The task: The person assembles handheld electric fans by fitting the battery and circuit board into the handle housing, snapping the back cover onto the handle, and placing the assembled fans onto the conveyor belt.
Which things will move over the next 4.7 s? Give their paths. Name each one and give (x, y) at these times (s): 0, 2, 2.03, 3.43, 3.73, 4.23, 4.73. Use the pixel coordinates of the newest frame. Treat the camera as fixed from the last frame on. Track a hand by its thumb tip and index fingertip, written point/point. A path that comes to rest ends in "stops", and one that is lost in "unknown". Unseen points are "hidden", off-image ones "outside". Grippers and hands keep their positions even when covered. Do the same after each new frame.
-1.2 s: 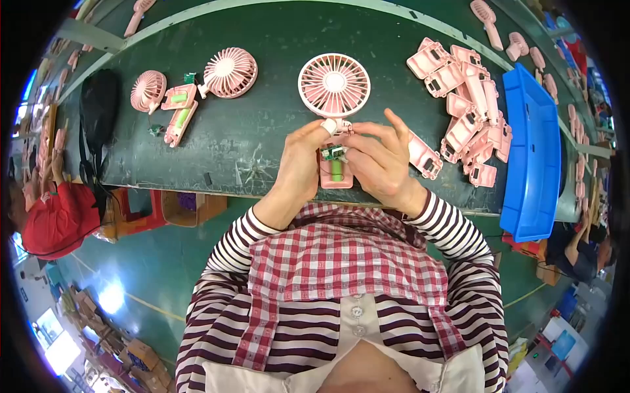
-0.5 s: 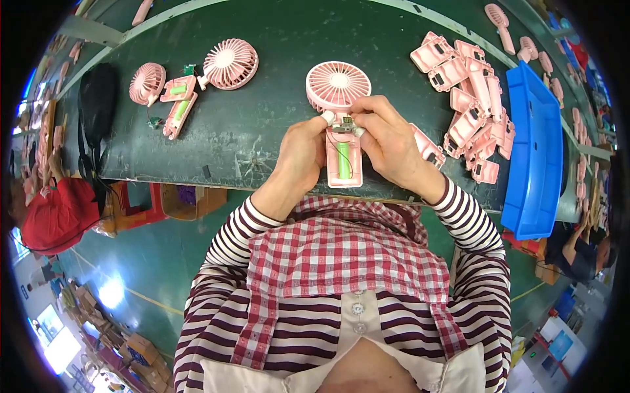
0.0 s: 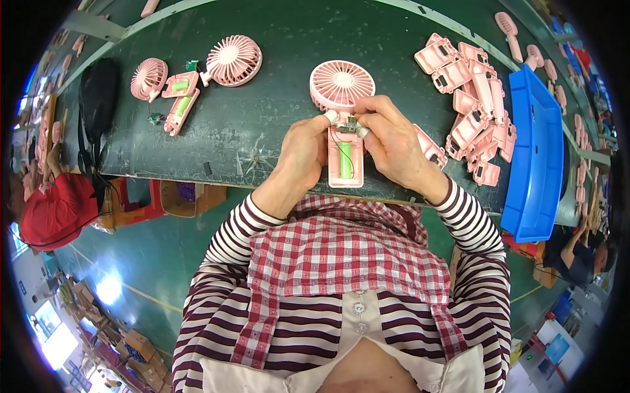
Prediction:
pink handheld fan: (344, 120) (340, 121) (340, 121) (309, 95) (314, 94) (319, 95) (328, 118)
left hand: (328, 113)/(346, 117) (334, 138)/(345, 129) (334, 137)/(345, 128) (323, 106)/(325, 94) (330, 109)/(327, 91) (330, 122)/(331, 106) (330, 126)/(337, 121)
right hand: (367, 129)/(363, 121) (357, 145)/(356, 131) (357, 145)/(357, 131) (336, 128)/(339, 118) (340, 117)/(356, 99) (325, 125)/(339, 106) (458, 123)/(486, 111)

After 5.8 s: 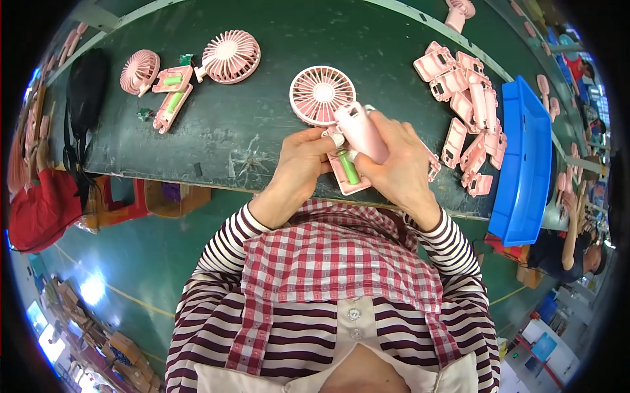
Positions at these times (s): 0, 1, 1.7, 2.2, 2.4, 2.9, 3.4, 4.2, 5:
pink handheld fan: (333, 125) (332, 122) (333, 121) (330, 109) (333, 109) (340, 102) (337, 104) (340, 101) (342, 91)
pink handle back cover: (361, 133) (348, 152) (349, 153) (351, 150) (353, 151) (357, 146) (355, 147) (363, 140) (359, 130)
left hand: (337, 135)/(344, 133) (324, 116)/(343, 124) (341, 121)/(347, 127) (334, 117)/(345, 113) (335, 118)/(345, 115) (344, 125)/(348, 110) (347, 131)/(351, 112) (343, 112)/(355, 107) (339, 104)/(348, 94)
right hand: (365, 153)/(376, 113) (352, 171)/(359, 140) (349, 170)/(360, 135) (338, 155)/(335, 148) (336, 155)/(334, 148) (338, 154)/(332, 143) (338, 154)/(332, 141) (338, 141)/(340, 135) (337, 132)/(336, 127)

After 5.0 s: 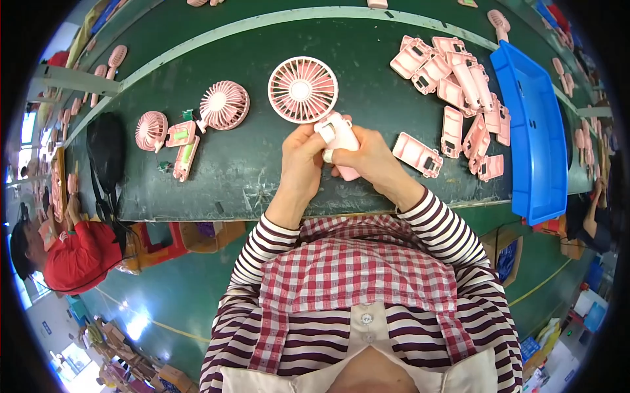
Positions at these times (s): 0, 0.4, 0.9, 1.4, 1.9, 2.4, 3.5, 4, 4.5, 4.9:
pink handheld fan: (317, 116) (321, 116) (319, 108) (286, 17) outside stops
pink handle back cover: (341, 147) (340, 149) (329, 149) (280, 71) outside stops
pink handle back cover: (417, 155) (417, 155) (409, 147) (373, 95) (377, 96) (369, 99) hidden hidden hidden hidden
round pink fan head: (196, 2) (196, 2) (196, 2) (196, 2) (196, 2) outside (360, 52) (405, 69) (412, 58) (401, 75)
pink handle housing with green battery: hidden hidden outside outside outside outside outside (344, 117) (353, 126) (342, 146)
left hand: (326, 126)/(333, 114) (332, 134)/(337, 120) (315, 136)/(322, 121) (289, 62)/(294, 57) outside outside (350, 90)/(361, 28) (339, 115)/(304, 80) (351, 123)/(335, 98) (332, 128)/(350, 124)
right hand: (329, 152)/(330, 147) (332, 153)/(327, 147) (404, 165)/(406, 144) (373, 112)/(374, 86) (372, 114)/(372, 92) (370, 116)/(369, 92) (370, 72)/(353, 66) (401, 88)/(382, 79) (412, 80)/(386, 73) (421, 98)/(385, 94)

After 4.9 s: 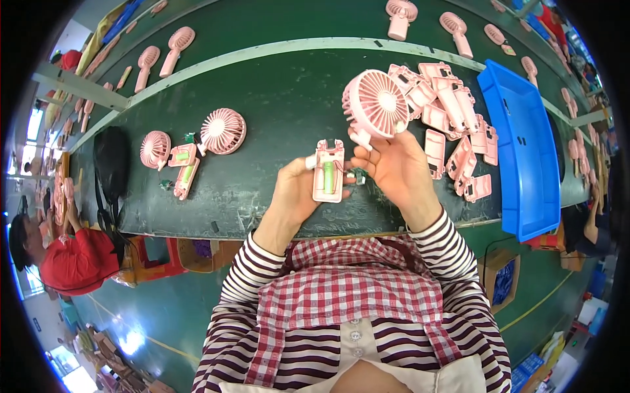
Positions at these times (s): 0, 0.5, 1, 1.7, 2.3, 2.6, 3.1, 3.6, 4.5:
round pink fan head: (377, 104) (340, 121) (340, 123) (321, 127) (331, 139) (320, 133) (322, 133) (325, 137) hidden
pink handle housing with green battery: (329, 172) (327, 184) (326, 186) (316, 189) (329, 200) (331, 192) (335, 194) (339, 194) hidden
left hand: (319, 155)/(337, 152) (336, 171)/(342, 159) (337, 160)/(336, 159) (317, 152)/(327, 157) (330, 163)/(341, 169) (322, 160)/(335, 160) (325, 166)/(337, 162) (326, 179)/(343, 166) unknown
right hand: (401, 124)/(368, 122) (358, 142)/(347, 131) (356, 140)/(340, 131) (351, 180)/(347, 166) (352, 189)/(350, 182) (351, 190)/(350, 185) (352, 183)/(351, 178) (359, 171)/(353, 164) (358, 171)/(350, 165)

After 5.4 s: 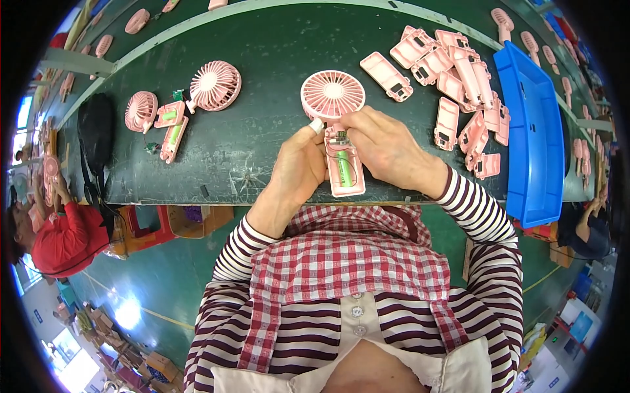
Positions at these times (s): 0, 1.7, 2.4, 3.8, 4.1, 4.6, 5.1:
round pink fan head: (333, 95) (331, 100) (322, 94) (293, 80) (297, 80) (313, 89) (311, 95)
pink handle housing with green battery: (344, 162) (337, 168) (335, 163) (330, 142) (329, 144) (329, 161) (327, 164)
left hand: (316, 121)/(340, 119) (323, 147)/(340, 140) (330, 130)/(339, 130) (314, 118)/(323, 112) (316, 119)/(324, 114) (324, 131)/(330, 128) (321, 132)/(329, 131)
right hand: (359, 147)/(355, 136) (352, 151)/(351, 142) (350, 146)/(348, 137) (351, 141)/(361, 96) (353, 143)/(360, 98) (350, 177)/(335, 154) (346, 159)/(331, 130)

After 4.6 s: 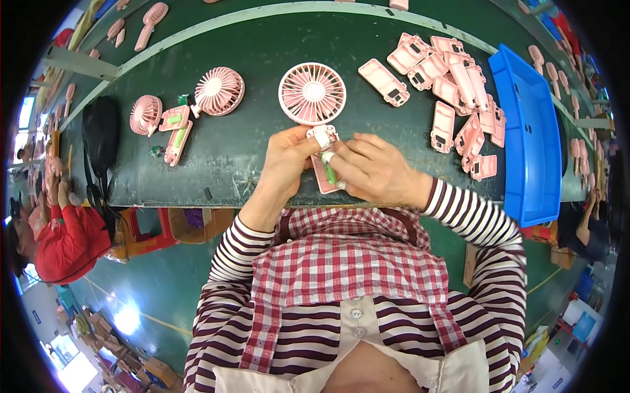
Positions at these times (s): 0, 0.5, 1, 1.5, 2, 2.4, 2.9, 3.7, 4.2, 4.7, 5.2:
pink handle back cover: (384, 83) (384, 83) (375, 81) (369, 113) (366, 123) (372, 130) (371, 144) (340, 163) stops
round pink fan head: (312, 93) (310, 100) (313, 116) (309, 108) (300, 107) (311, 112) (309, 110) (311, 110) (313, 110) (312, 109) (306, 100)
pink handle housing with green battery: (328, 162) (326, 165) (333, 172) (333, 163) (328, 169) (337, 173) (338, 171) (332, 168) (333, 168) (338, 169) (340, 166)
left hand: (323, 133)/(329, 131) (320, 135)/(328, 134) (325, 150)/(333, 148) (322, 139)/(330, 138) (317, 144)/(325, 141) (324, 144)/(333, 144) (323, 139)/(333, 140) (310, 128)/(335, 135) (312, 127)/(337, 136) (331, 138)/(340, 140) (326, 132)/(339, 127)
right hand: (348, 178)/(334, 155) (345, 159)/(330, 132) (367, 81)/(375, 61) (380, 128)/(392, 105) (379, 148)/(387, 111) (383, 152)/(385, 120) (375, 164)/(383, 126) (347, 182)/(349, 148) (347, 182)/(349, 149) (346, 181)/(351, 147) (334, 165)/(340, 154)

